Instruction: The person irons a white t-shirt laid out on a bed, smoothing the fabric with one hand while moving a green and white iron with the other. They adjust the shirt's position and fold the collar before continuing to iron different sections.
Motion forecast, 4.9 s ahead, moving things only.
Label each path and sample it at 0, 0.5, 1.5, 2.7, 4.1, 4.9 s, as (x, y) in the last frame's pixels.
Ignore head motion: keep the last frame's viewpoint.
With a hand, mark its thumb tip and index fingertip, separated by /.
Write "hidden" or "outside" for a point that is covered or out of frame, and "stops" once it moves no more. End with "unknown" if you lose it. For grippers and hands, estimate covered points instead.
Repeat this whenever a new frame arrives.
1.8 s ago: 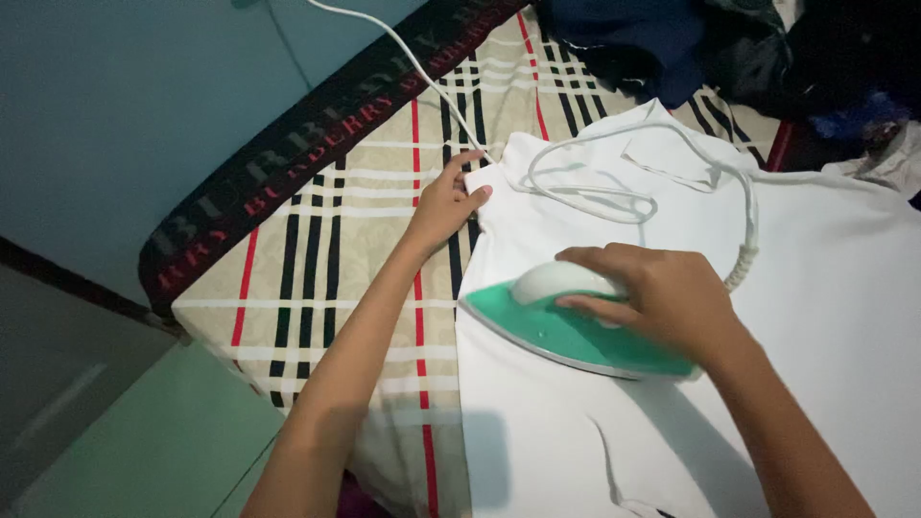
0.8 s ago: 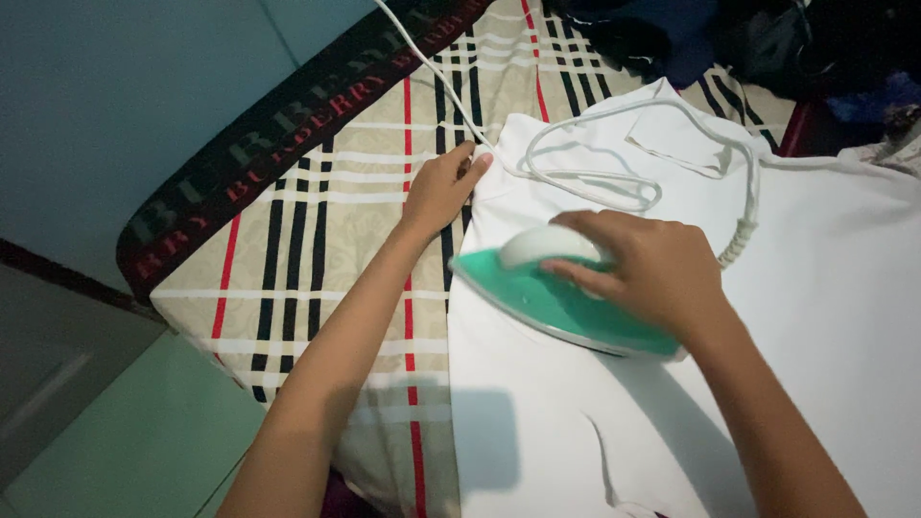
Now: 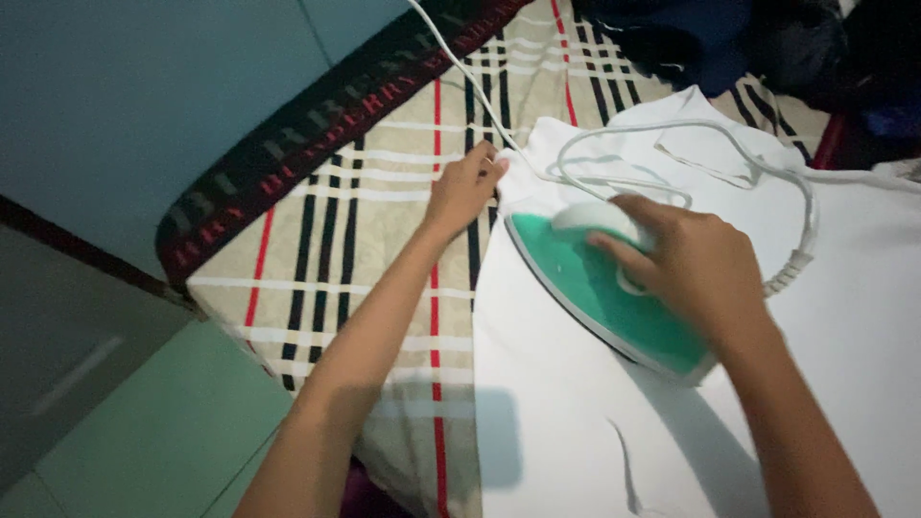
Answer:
green and white iron: (612, 288) (619, 278) (665, 309) (792, 379) outside outside
white t-shirt: (755, 317) (758, 318) (766, 342) (744, 306) stops
left hand: (507, 164)/(495, 159) (505, 179)/(477, 176) (489, 232)/(508, 218) (623, 244)/(637, 235) (735, 349)/(726, 286) outside
right hand: (592, 252)/(618, 216) (603, 226)/(637, 196) (649, 279)/(671, 241) (760, 365)/(814, 344) outside outside

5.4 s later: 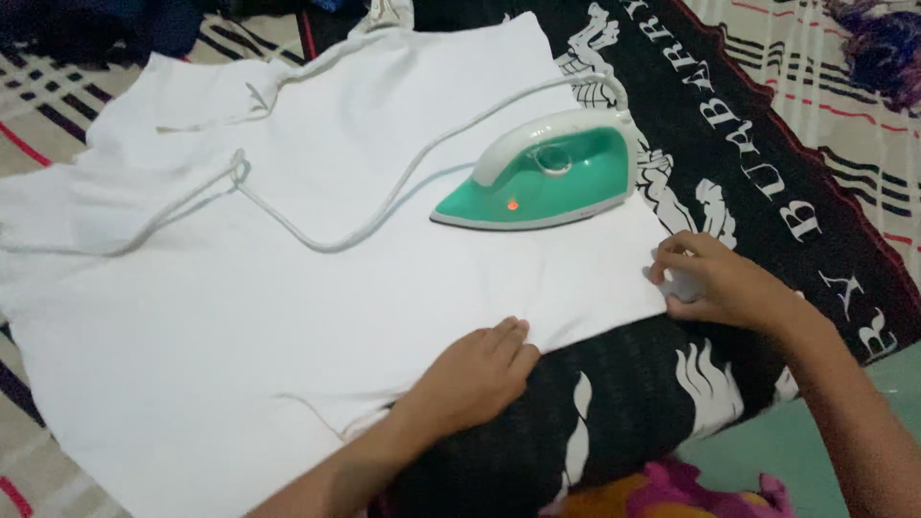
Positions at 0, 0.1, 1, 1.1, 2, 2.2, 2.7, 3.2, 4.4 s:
green and white iron: (544, 178) (544, 178) (544, 178) (544, 178) (526, 179) (537, 174) (590, 290) (578, 268) (565, 275)
left hand: (517, 379)/(519, 352) (505, 378)/(515, 352) (385, 404)/(398, 374) (429, 389)/(451, 352) (467, 366)/(475, 359) (452, 372)/(465, 347) (449, 395)/(433, 365) (433, 398)/(381, 373) (421, 275)/(437, 255)
right hand: (666, 314)/(647, 275) (676, 319)/(651, 279) (700, 314)/(692, 290) (710, 315)/(699, 288) (511, 169)/(531, 110) (516, 166)/(539, 109) (609, 293)/(621, 235) (571, 262)/(594, 216) (558, 275)/(569, 228)

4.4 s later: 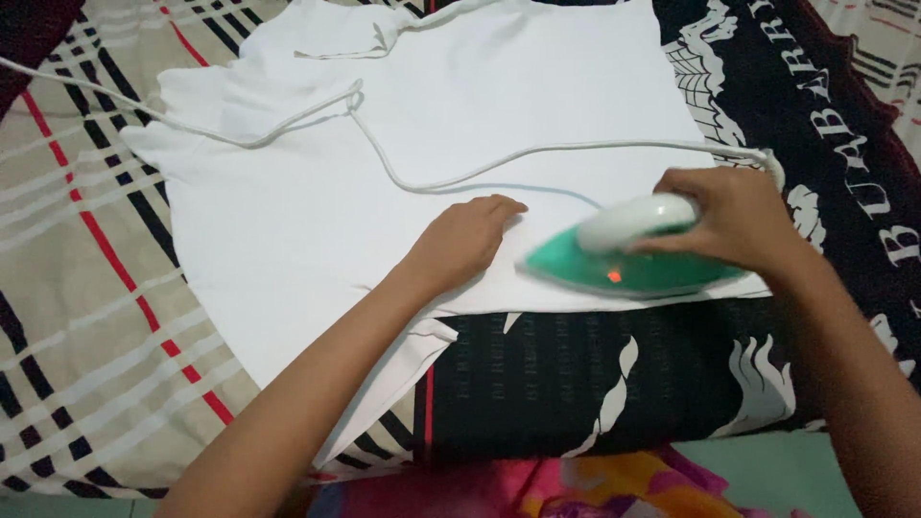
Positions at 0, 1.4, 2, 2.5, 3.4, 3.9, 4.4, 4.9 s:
green and white iron: (640, 252) (624, 207) (676, 214) (677, 183) (724, 285) (651, 291) stops
white t-shirt: (446, 170) (446, 170) (446, 170) (446, 170) (446, 170) (446, 170) (434, 176) (428, 179)
left hand: (499, 227)/(515, 212) (481, 223)/(476, 209) (521, 231)/(521, 188) (523, 228)/(505, 179) (504, 246)/(511, 231) (472, 257)/(473, 236) (430, 322)/(437, 271) (427, 305)/(438, 293)
right hand: (633, 250)/(653, 208) (600, 187)/(652, 162) (666, 204)/(705, 157) (657, 171)/(696, 122) (737, 285)/(770, 239) (652, 294)/(682, 251) (652, 269)/(692, 239) (675, 231)/(699, 239)

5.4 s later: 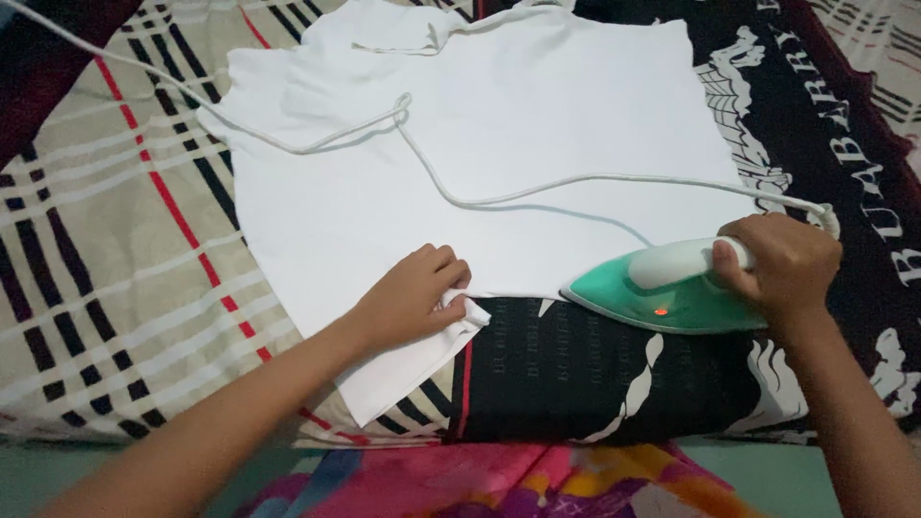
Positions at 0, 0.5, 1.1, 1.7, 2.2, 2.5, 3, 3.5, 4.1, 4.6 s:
green and white iron: (676, 288) (680, 293) (630, 282) (622, 284) (622, 283) (618, 288) (619, 290) (616, 289) (653, 285) (653, 285)
left hand: (461, 303)/(458, 289) (463, 314)/(469, 280) (458, 312)/(471, 287) (457, 312)/(463, 284) (454, 311)/(462, 283) (456, 311)/(462, 280) (458, 311)/(457, 288) (456, 311)/(466, 277) (456, 313)/(466, 279) (466, 312)/(476, 292)
right hand: (714, 237)/(731, 243) (677, 290)/(729, 250) (625, 283)/(673, 240) (605, 274)/(652, 240) (628, 240)/(651, 240) (633, 243)/(650, 241) (645, 245)/(656, 243) (649, 239)/(655, 239) (516, 349)/(506, 326) (487, 338)/(494, 323)

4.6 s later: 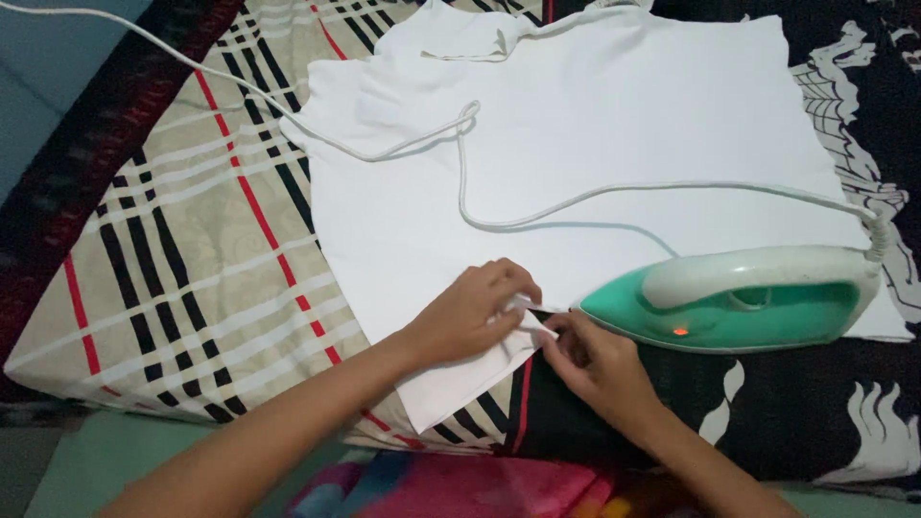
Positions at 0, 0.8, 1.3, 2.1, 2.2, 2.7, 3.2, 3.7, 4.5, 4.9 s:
green and white iron: (734, 302) (696, 302) (706, 301) (831, 197) (833, 200) (848, 204) (861, 206) (823, 199) (612, 171) (610, 171)
white t-shirt: (564, 167) (556, 163) (536, 165) stops
left hand: (524, 316)/(535, 296) (538, 297)/(541, 286) (564, 336)/(546, 271) (618, 333)/(652, 291) (645, 349)/(681, 296) (690, 359)/(719, 306) (774, 417)/(803, 337) (636, 292)/(653, 239) (490, 185)/(485, 135) (455, 185)/(451, 139)
right hand: (543, 344)/(551, 328) (706, 296)/(739, 270) (703, 317)/(749, 257) (819, 195)/(885, 134) (819, 198)/(889, 139) (828, 188)/(909, 157) (844, 194)/outside (831, 189)/(889, 162) (619, 187)/(647, 135) (595, 160)/(647, 125)

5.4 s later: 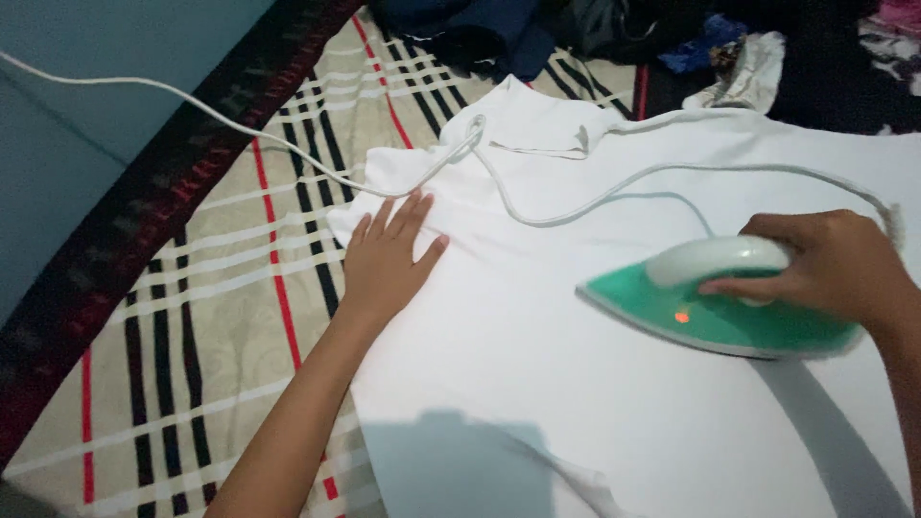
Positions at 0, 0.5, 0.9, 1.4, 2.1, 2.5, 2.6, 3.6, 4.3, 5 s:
green and white iron: (712, 302) (702, 280) (686, 263) (709, 263) (773, 274) (896, 304) (915, 310) outside outside (880, 330)
left hand: (443, 242)/(426, 196) (554, 267)/(556, 251) (530, 224)/(531, 198) (561, 237)/(556, 205) (614, 223)/(576, 179) (695, 247)/(682, 195) (692, 241)/(682, 189) (792, 391)/(767, 312) outside (524, 286)/(535, 243)
right hand: (708, 298)/(749, 251) (688, 271)/(727, 224) (661, 235)/(721, 203) (688, 228)/(738, 192) (752, 216)/(765, 178) (876, 235)/(902, 199) (903, 243)/outside outside outside (889, 298)/outside

